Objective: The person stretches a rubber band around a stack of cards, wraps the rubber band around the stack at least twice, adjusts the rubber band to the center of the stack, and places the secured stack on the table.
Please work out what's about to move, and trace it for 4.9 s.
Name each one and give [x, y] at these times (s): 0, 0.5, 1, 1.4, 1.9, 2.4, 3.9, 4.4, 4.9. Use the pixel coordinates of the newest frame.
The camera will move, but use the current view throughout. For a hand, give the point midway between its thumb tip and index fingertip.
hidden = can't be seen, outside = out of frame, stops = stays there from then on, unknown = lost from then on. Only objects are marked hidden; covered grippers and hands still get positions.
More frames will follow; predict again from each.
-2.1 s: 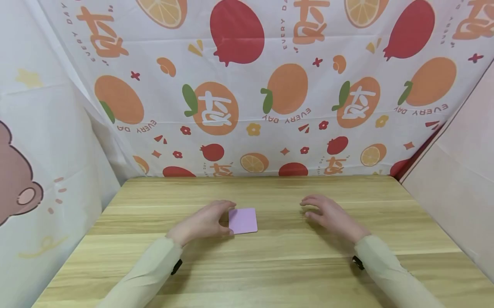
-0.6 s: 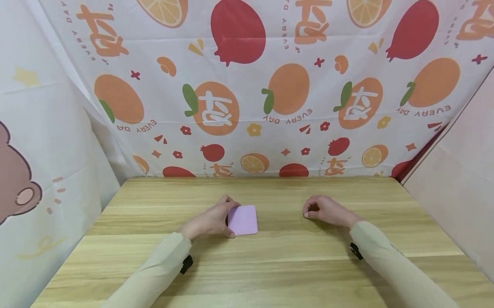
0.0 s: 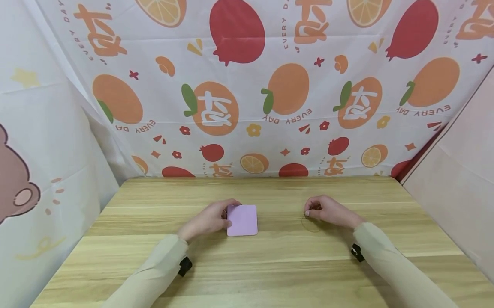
stack of pink square cards: [242, 220] [242, 218] [242, 217] [244, 216] [247, 213] [253, 213] [258, 210] [243, 193] [234, 197]
thin tan rubber band: [308, 218] [309, 220] [308, 215] [302, 212] [287, 210] [277, 208] [266, 209] [255, 202] [243, 213]
left hand: [223, 216] [217, 216] [218, 215] [219, 214] [223, 210] [228, 210] [234, 213] [220, 198] [212, 201]
right hand: [293, 215] [295, 214] [294, 209] [291, 205] [274, 203] [262, 203] [251, 208] [242, 224] [226, 244]

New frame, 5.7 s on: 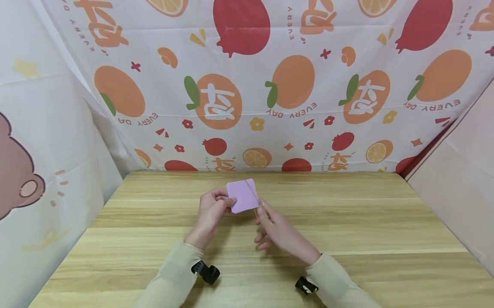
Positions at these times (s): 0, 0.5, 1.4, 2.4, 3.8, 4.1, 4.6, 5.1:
stack of pink square cards: [242, 196] [242, 193] [255, 204] [261, 213] [257, 208] [258, 209] [263, 213] [266, 213]
thin tan rubber band: [255, 199] [253, 204] [263, 206] [272, 216] [267, 209] [267, 209] [271, 213] [275, 212]
left hand: [220, 200] [220, 197] [230, 206] [238, 214] [234, 209] [235, 209] [239, 215] [242, 215]
right hand: [245, 204] [250, 206] [254, 200] [253, 210] [262, 201] [257, 204] [259, 201] [261, 196]

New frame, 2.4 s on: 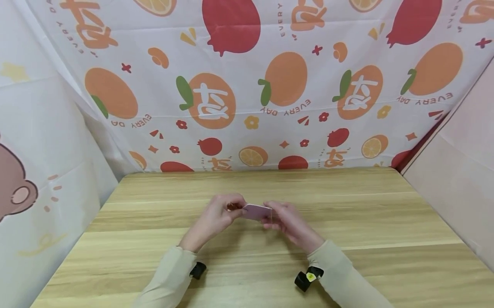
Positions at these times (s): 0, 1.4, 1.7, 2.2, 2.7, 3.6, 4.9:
stack of pink square cards: [257, 212] [254, 207] [254, 208] [259, 212] [263, 211] [259, 208] [254, 201]
thin tan rubber band: [269, 215] [264, 207] [263, 208] [267, 211] [271, 210] [268, 208] [262, 201]
left hand: [234, 213] [231, 208] [231, 209] [236, 215] [238, 214] [236, 210] [230, 203]
right hand: [249, 209] [258, 200] [253, 203] [255, 200] [257, 195] [258, 193] [254, 201]

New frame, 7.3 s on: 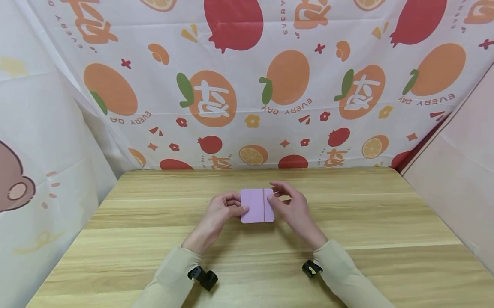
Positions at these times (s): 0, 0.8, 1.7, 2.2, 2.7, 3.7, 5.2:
stack of pink square cards: [257, 205] [261, 211] [263, 210] [252, 196] [252, 195] [258, 197] [263, 210]
thin tan rubber band: [264, 205] [267, 212] [269, 210] [257, 196] [257, 194] [260, 197] [265, 211]
left hand: [232, 206] [237, 212] [239, 209] [227, 196] [226, 195] [230, 199] [238, 210]
right hand: [256, 191] [255, 196] [257, 194] [251, 205] [249, 211] [244, 217] [255, 195]

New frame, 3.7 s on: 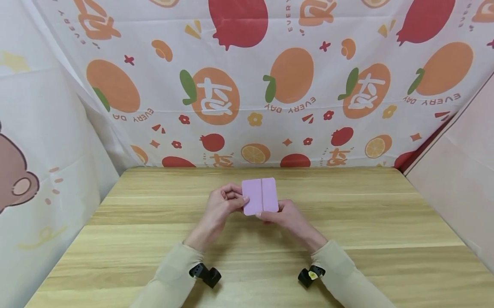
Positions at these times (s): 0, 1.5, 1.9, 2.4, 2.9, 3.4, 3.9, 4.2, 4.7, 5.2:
stack of pink square cards: [260, 196] [266, 209] [269, 216] [270, 214] [261, 203] [259, 200] [258, 196] [258, 196] [257, 196] [257, 200]
thin tan rubber band: [262, 196] [268, 210] [270, 217] [271, 215] [262, 203] [259, 200] [257, 196] [257, 196] [255, 196] [255, 200]
left hand: [232, 198] [240, 209] [244, 213] [245, 212] [235, 202] [233, 200] stops
right hand: [246, 215] [257, 194] [256, 200] [257, 197] [255, 200] [248, 219] [243, 215] [242, 215] [244, 212] [252, 200]

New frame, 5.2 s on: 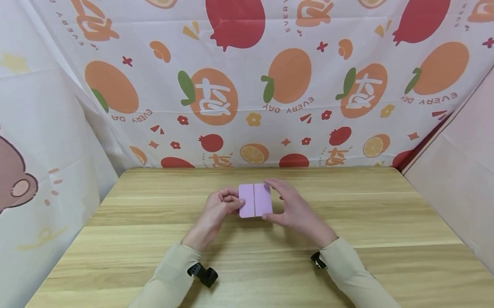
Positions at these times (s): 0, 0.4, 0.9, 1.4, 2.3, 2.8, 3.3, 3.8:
left hand: [230, 199] [233, 203] [236, 199] [238, 207] stops

